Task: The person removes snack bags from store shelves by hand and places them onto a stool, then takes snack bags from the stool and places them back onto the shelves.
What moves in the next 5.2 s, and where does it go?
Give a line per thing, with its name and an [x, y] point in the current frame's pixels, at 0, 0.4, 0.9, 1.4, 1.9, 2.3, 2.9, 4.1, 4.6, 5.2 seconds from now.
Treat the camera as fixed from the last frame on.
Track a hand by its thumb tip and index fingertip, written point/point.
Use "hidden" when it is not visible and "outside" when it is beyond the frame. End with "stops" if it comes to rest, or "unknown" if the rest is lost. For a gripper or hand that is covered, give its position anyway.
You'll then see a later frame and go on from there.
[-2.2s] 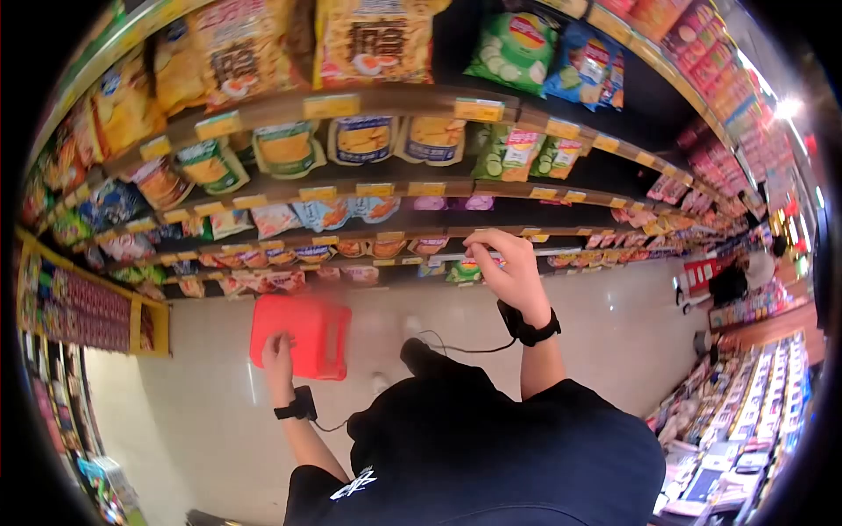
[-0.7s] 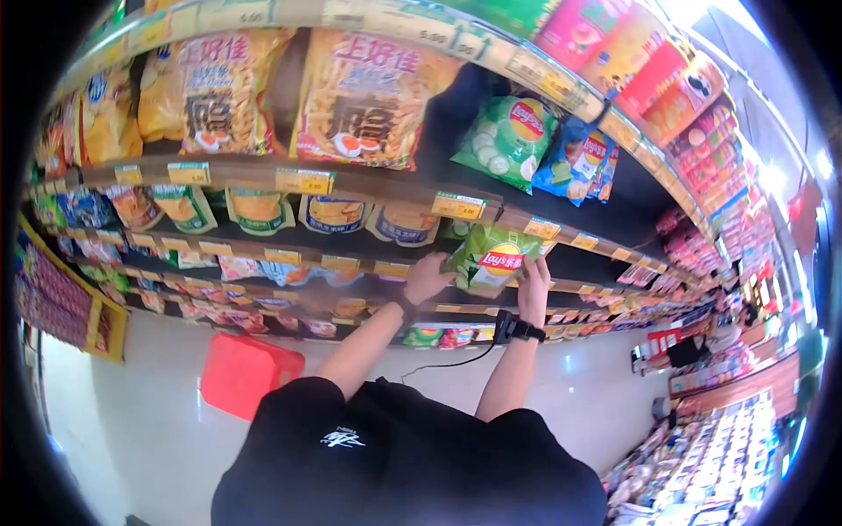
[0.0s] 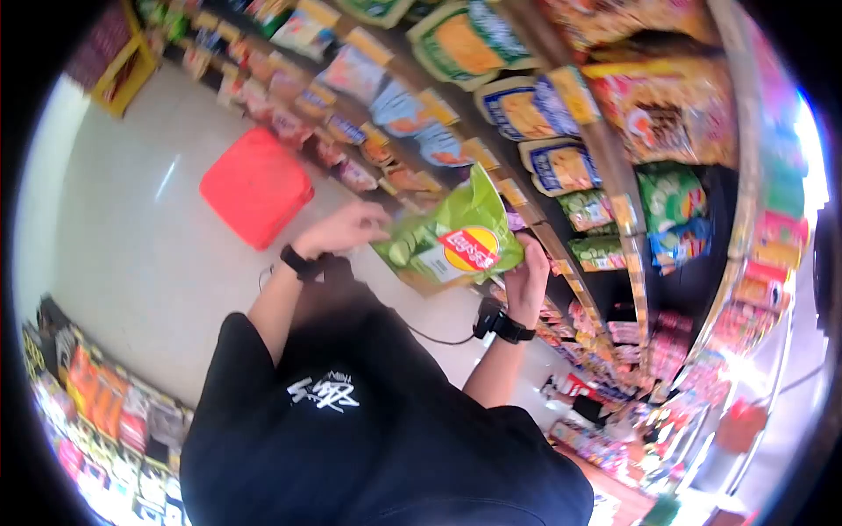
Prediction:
light green Lay's chip bag: [451, 241] [321, 212] [264, 208] [247, 182] [240, 170] stops
light green Lay's chip bag: [599, 252] [599, 252] [599, 252] [599, 252] [599, 252] [599, 252] [599, 252] [596, 267] [585, 307] [530, 357]
left hand: [384, 236]/[390, 225] [251, 215]/[256, 213] [214, 229]/[220, 223] [203, 188]/[205, 188] [259, 233]/[262, 230] [460, 251]/[457, 252] [576, 284]/[577, 276] [580, 266]/[583, 252] [556, 294]/[566, 287] [475, 376]/[476, 358]
right hand: [528, 246]/[522, 235] [389, 206]/[386, 193] [309, 184]/[312, 183] [284, 171]/[285, 173] [407, 210]/[403, 206] [553, 329]/[552, 323] [593, 340]/[595, 335] [624, 297]/[625, 288] [619, 354]/[625, 352] [584, 376]/[587, 373]

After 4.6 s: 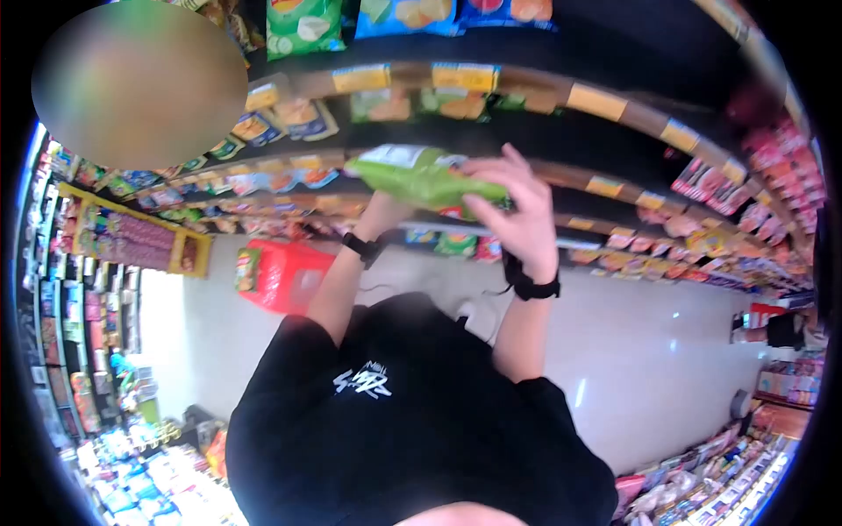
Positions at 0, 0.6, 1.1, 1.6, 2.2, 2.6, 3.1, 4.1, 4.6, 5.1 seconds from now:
light green Lay's chip bag: [424, 181] [281, 289] [236, 336] [261, 295] [263, 278] [258, 276] [255, 270] stops
left hand: [416, 200]/[419, 181] [267, 326]/[265, 309] [220, 366]/[224, 360] [256, 322]/[257, 317] [250, 306]/[251, 304] [246, 300]/[245, 298] [232, 317]/[236, 317] [193, 406]/[194, 408] [164, 380]/[168, 380] [179, 380]/[182, 382]
right hand: [474, 195]/[475, 181] [283, 275]/[284, 268] [242, 309]/[246, 305] [267, 270]/[274, 269] [285, 258]/[289, 257] [281, 256]/[287, 249] [262, 270]/[265, 270] [190, 313]/[191, 313] [130, 295]/[133, 295] [113, 289]/[116, 286]

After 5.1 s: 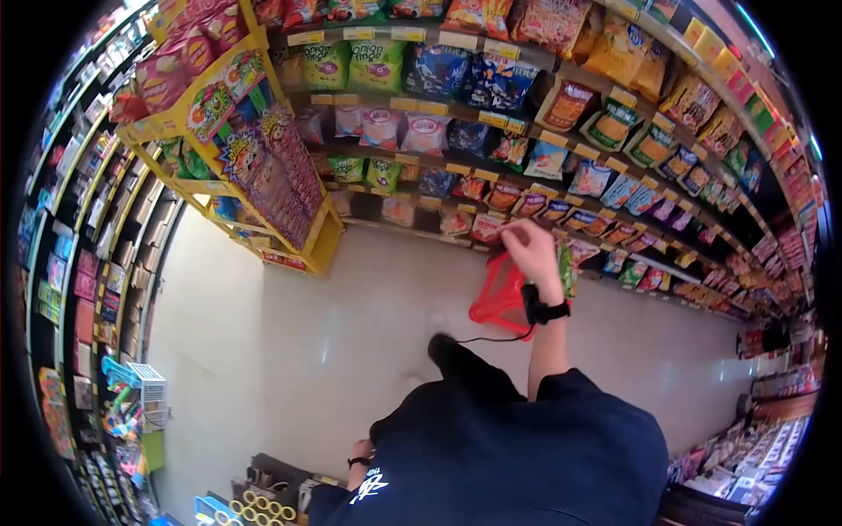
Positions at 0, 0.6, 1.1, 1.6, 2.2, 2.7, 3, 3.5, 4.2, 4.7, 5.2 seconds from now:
blue and white Oishi snack bag: [501, 82] [501, 82] [501, 82] [501, 82] [501, 82] [501, 82] [501, 82] [501, 82] [505, 87] [509, 90] [516, 107]
left hand: [371, 433]/[374, 435] [343, 330]/[340, 327] [366, 293]/[363, 289] [360, 285]/[359, 277] [301, 277]/[294, 284] [291, 254]/[289, 254] [298, 227]/[298, 234] [353, 217]/[354, 223] [492, 73]/[482, 59] [493, 71]/[487, 65] [498, 100]/[491, 95]
right hand: [506, 232]/[508, 229] [442, 95]/[443, 93] [465, 91]/[463, 90] [439, 86]/[438, 87] [368, 66]/[366, 70] [382, 93]/[382, 95] [424, 109]/[424, 112] [491, 129]/[496, 125] [529, 73]/[539, 71] [535, 81]/[539, 78] [548, 103]/[554, 93]

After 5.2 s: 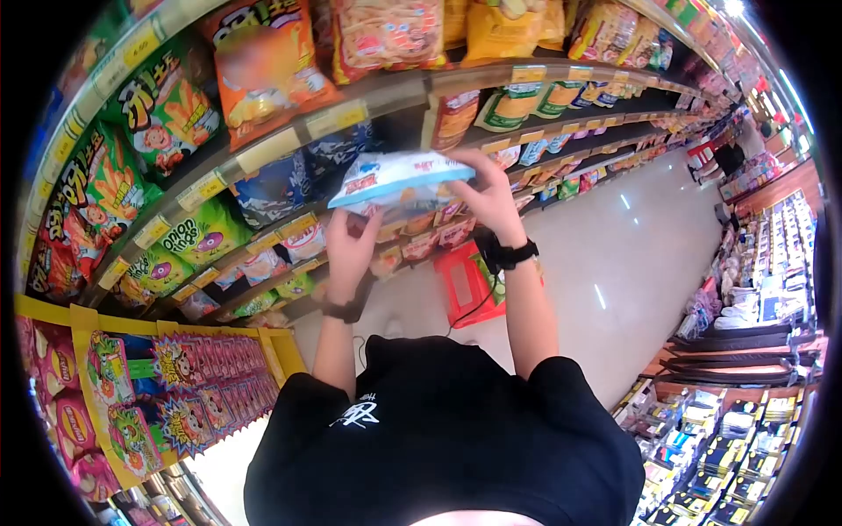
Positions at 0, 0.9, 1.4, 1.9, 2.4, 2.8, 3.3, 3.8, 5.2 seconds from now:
blue and white Oishi snack bag: [401, 184] [547, 303] [578, 294] [588, 258] [598, 266] [594, 277] [571, 280] [461, 235] [358, 151]
left hand: [381, 214]/[365, 208] [548, 309]/[540, 276] [531, 310]/[542, 282] [535, 266]/[542, 255] [554, 275]/[558, 260] [558, 301]/[556, 289] [524, 292]/[525, 288] [420, 281]/[428, 276] [336, 193]/[348, 192]
right hand: [455, 181]/[456, 158] [619, 293]/[621, 288] [627, 267]/[628, 264] [643, 246]/[642, 246] [656, 264]/[655, 264] [655, 268]/[655, 268] [640, 284]/[641, 282] [515, 224]/[523, 209] [375, 139]/[393, 110]

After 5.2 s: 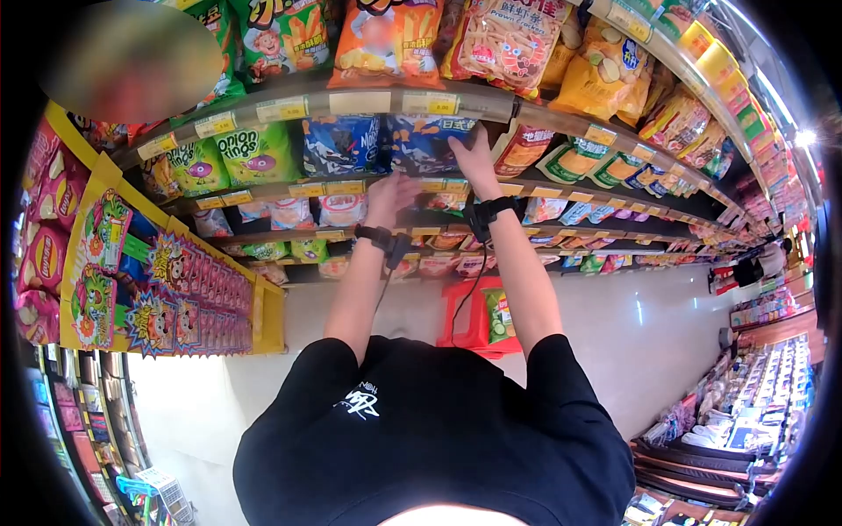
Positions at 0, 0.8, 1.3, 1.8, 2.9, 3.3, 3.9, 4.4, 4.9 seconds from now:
light green Lay's chip bag: [540, 299] [540, 299] [540, 299] [552, 303] [585, 392] [634, 418] [678, 408] [709, 351] [719, 310]
left hand: [396, 172]/[406, 176] [431, 271]/[431, 276] [511, 324]/[506, 329] [541, 328]/[538, 333] [541, 392]/[549, 385] [593, 396]/[592, 394] [648, 400]/[651, 385] [678, 346]/[679, 340] [700, 325]/[697, 306]
right hand: [452, 138]/[475, 122] [569, 287]/[568, 282] [562, 334]/[559, 335] [587, 329]/[584, 327] [615, 387]/[610, 379] [657, 430]/[661, 431] [691, 420]/[694, 422] [723, 362]/[726, 364] [733, 307]/[736, 308]

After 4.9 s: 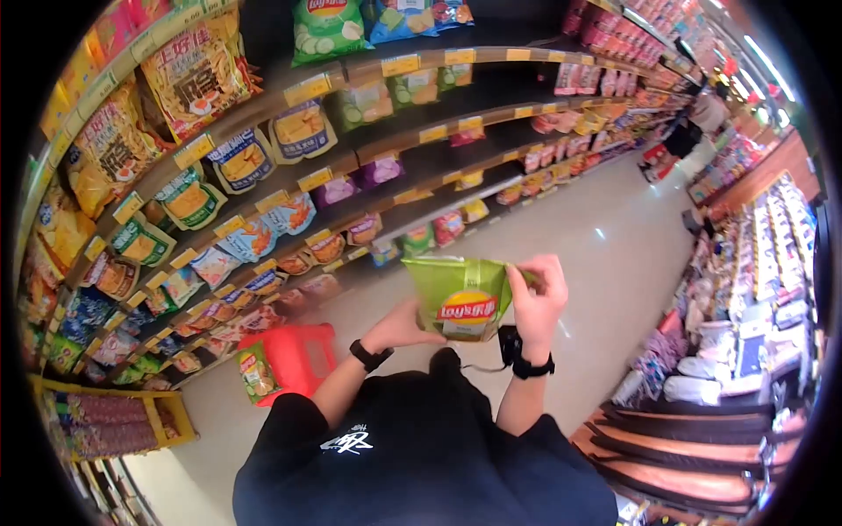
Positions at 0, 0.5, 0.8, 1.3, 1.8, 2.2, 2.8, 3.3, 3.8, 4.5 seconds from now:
light green Lay's chip bag: [255, 371] [255, 371] [255, 371] [255, 371] [255, 371] [255, 371] [255, 371] [255, 371] [254, 373] [276, 344]
light green Lay's chip bag: [462, 296] [408, 173] [417, 121] [385, 112] [375, 116] [370, 109] stops
left hand: [443, 336]/[438, 292] [418, 213]/[404, 206] [424, 152]/[413, 149] [374, 121]/[355, 113] [355, 143]/[353, 140] [362, 144]/[358, 139] [379, 431]/[380, 433] [297, 389]/[304, 394] [279, 383]/[285, 384] [306, 373]/[306, 377]
right hand: [513, 270]/[522, 271] [546, 165]/[548, 156] [461, 144]/[464, 133] [405, 117]/[411, 96] [399, 126]/[402, 117] [409, 144]/[410, 125] [386, 236]/[381, 229] [327, 281]/[325, 276] [283, 337]/[281, 334] [300, 311]/[309, 311]

